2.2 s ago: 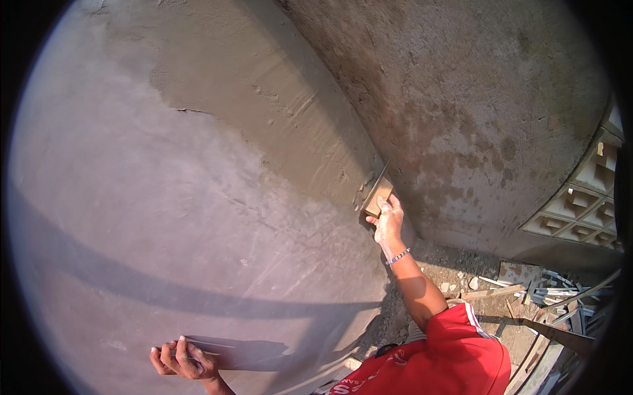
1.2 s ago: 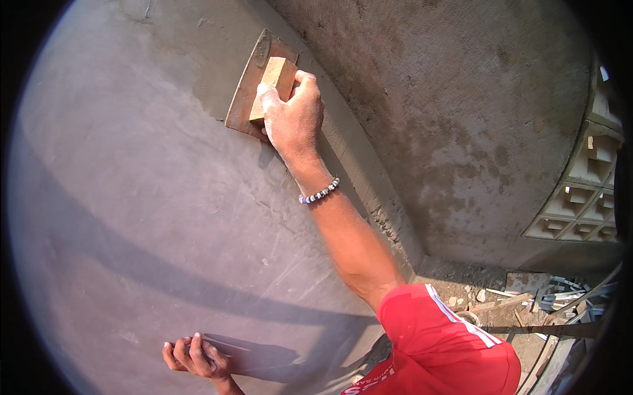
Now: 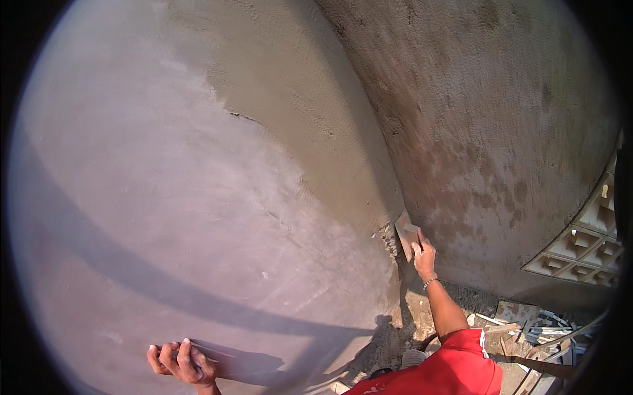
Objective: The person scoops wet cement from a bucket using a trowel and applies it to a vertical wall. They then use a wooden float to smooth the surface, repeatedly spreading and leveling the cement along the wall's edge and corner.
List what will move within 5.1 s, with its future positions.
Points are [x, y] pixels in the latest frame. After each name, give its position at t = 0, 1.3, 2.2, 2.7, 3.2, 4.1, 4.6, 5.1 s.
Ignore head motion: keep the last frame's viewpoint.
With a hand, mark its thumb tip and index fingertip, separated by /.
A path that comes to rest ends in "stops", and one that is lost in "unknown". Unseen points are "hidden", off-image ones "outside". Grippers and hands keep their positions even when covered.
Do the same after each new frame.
wooden float: [407, 235] [371, 127] outside [314, 124] [386, 221] [365, 262] [395, 245] [365, 189]
left hand: [188, 352]/[183, 343] [199, 344]/[192, 336] [209, 349]/[197, 339] [196, 352]/[189, 342] [188, 352]/[185, 341] [178, 349]/[176, 342] [181, 348]/[174, 339] [178, 344]/[175, 336]
right hand: [415, 244]/[419, 228] [383, 145]/[384, 109] unknown

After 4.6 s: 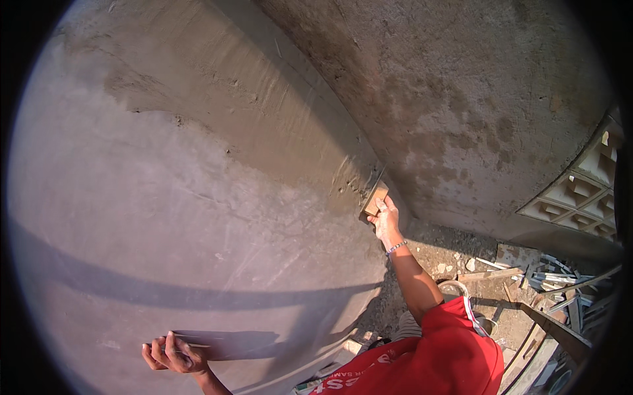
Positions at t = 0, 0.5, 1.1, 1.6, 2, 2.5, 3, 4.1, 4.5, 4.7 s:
wooden float: [374, 197] [323, 143] [379, 188] [345, 157] [276, 91] outside [353, 130] hidden outside [292, 54]
small metal trowel: [185, 348] [183, 345] [185, 348] [185, 344] [185, 343] [185, 341] [186, 342] stops
left hand: [173, 342]/[166, 335] [171, 339]/[166, 332] [173, 341]/[167, 334] [178, 341]/[173, 334] [180, 340]/[175, 332] [184, 339]/[175, 330] [184, 339]/[174, 331] [195, 335]/[183, 327] stops
right hand: [379, 198]/[378, 192] [328, 153]/[348, 140] [383, 193]/[385, 184] [352, 160]/[362, 152] [283, 85]/[297, 84] outside [368, 142]/[369, 119] unknown

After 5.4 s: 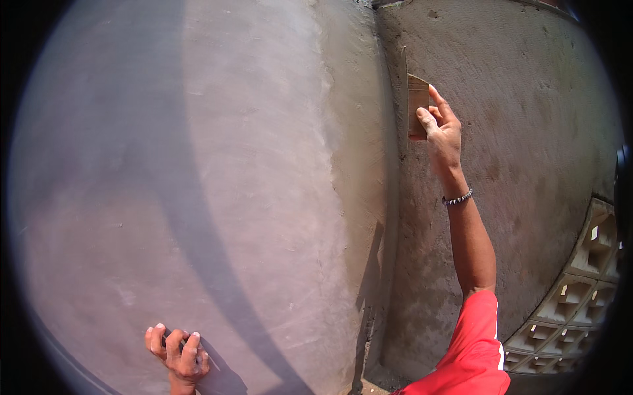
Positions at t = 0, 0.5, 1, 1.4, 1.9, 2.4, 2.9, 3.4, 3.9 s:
wooden float: [413, 103] [369, 49] [391, 9] [375, 53] [366, 249] [374, 325] [405, 256] [359, 235] [370, 201]
left hand: [196, 349]/[191, 336] [201, 347]/[199, 335] [204, 347]/[201, 336] [197, 350]/[193, 338] [187, 348]/[189, 337] [182, 341]/[188, 333] stops
right hand: [422, 111]/[429, 88] [383, 53]/[386, 31] [399, 10]/outside [389, 51]/[376, 30] [391, 251]/[373, 248] [388, 330]/[384, 312] [407, 265]/[407, 250] [374, 254]/[382, 226] [389, 201]/[379, 190]

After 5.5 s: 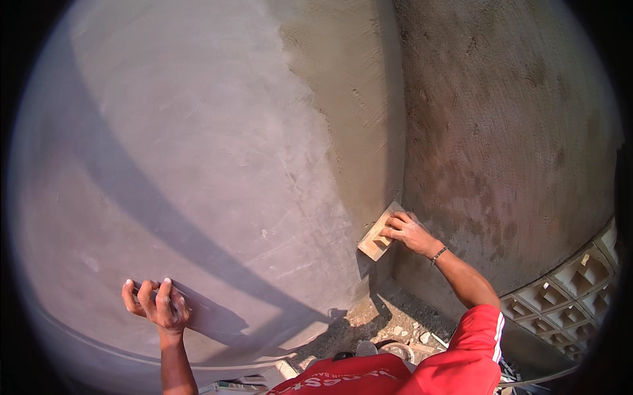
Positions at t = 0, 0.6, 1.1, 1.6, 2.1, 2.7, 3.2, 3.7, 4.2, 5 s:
wooden float: [382, 231] [395, 212] [391, 253] [381, 181] [330, 60] [396, 16] [395, 194] [424, 78] [328, 183] [369, 200]
right hand: [395, 237]/[383, 232] [392, 223]/[404, 211] [394, 251]/[393, 247] [384, 183]/[389, 182] [336, 67]/[347, 69] [411, 32]/[423, 9] [402, 206]/[412, 188] [432, 96]/[444, 75] [357, 185]/[356, 155] [391, 208]/[376, 200]

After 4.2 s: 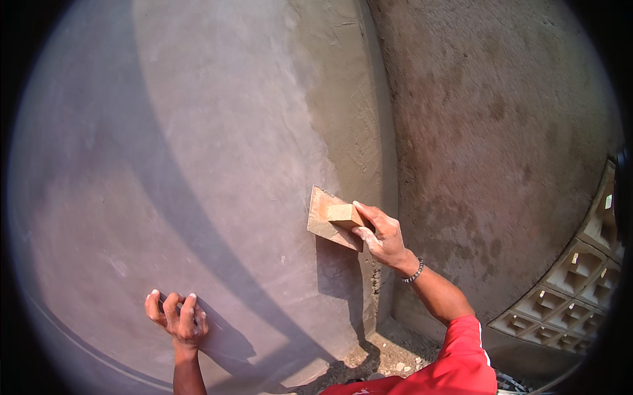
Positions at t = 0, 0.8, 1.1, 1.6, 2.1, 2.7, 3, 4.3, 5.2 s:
wooden float: [336, 218] [370, 236] [379, 269] [414, 89] [294, 56] [361, 17] [390, 141] [377, 62] outside
right hand: [360, 220]/[360, 195] [389, 242]/[376, 236] [390, 272]/[387, 259] [427, 99]/[417, 87] [330, 53]/[337, 24] [374, 16]/outside [400, 154]/[408, 129] [391, 69]/[395, 45] outside

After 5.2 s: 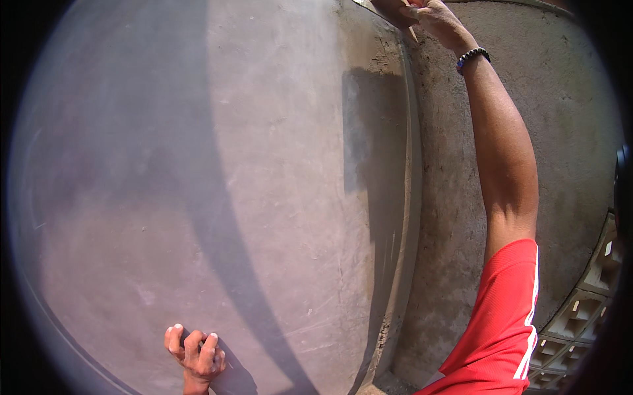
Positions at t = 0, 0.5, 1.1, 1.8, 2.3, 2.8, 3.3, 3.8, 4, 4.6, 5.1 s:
wooden float: [394, 12] [399, 190] [425, 278] [350, 348] [383, 320] [342, 233] [400, 202] [394, 172] [374, 201] [386, 342] [368, 342]
small metal trowel: [201, 346] [201, 347] [195, 347] [193, 348] [192, 349] [192, 346] [197, 346] [195, 347] [193, 349] [187, 356] [188, 355]
left hand: [211, 349]/[209, 337] [205, 347]/[205, 337] [199, 342]/[201, 334] [194, 341]/[191, 332] [187, 339]/[195, 332] [193, 337]/[194, 331] [194, 341]/[202, 335] [196, 340]/[202, 333] [194, 340]/[200, 334] [180, 338]/[183, 333] [181, 335]/[179, 329]
right hand: [396, 7]/outside [421, 187]/[406, 175] [436, 288]/[424, 276] [360, 354]/[364, 339] [388, 318]/[386, 317] [356, 243]/[362, 231] [411, 217]/[412, 197] [409, 192]/[406, 166] [397, 206]/[386, 189] [390, 348]/[389, 337] [375, 351]/[377, 338]

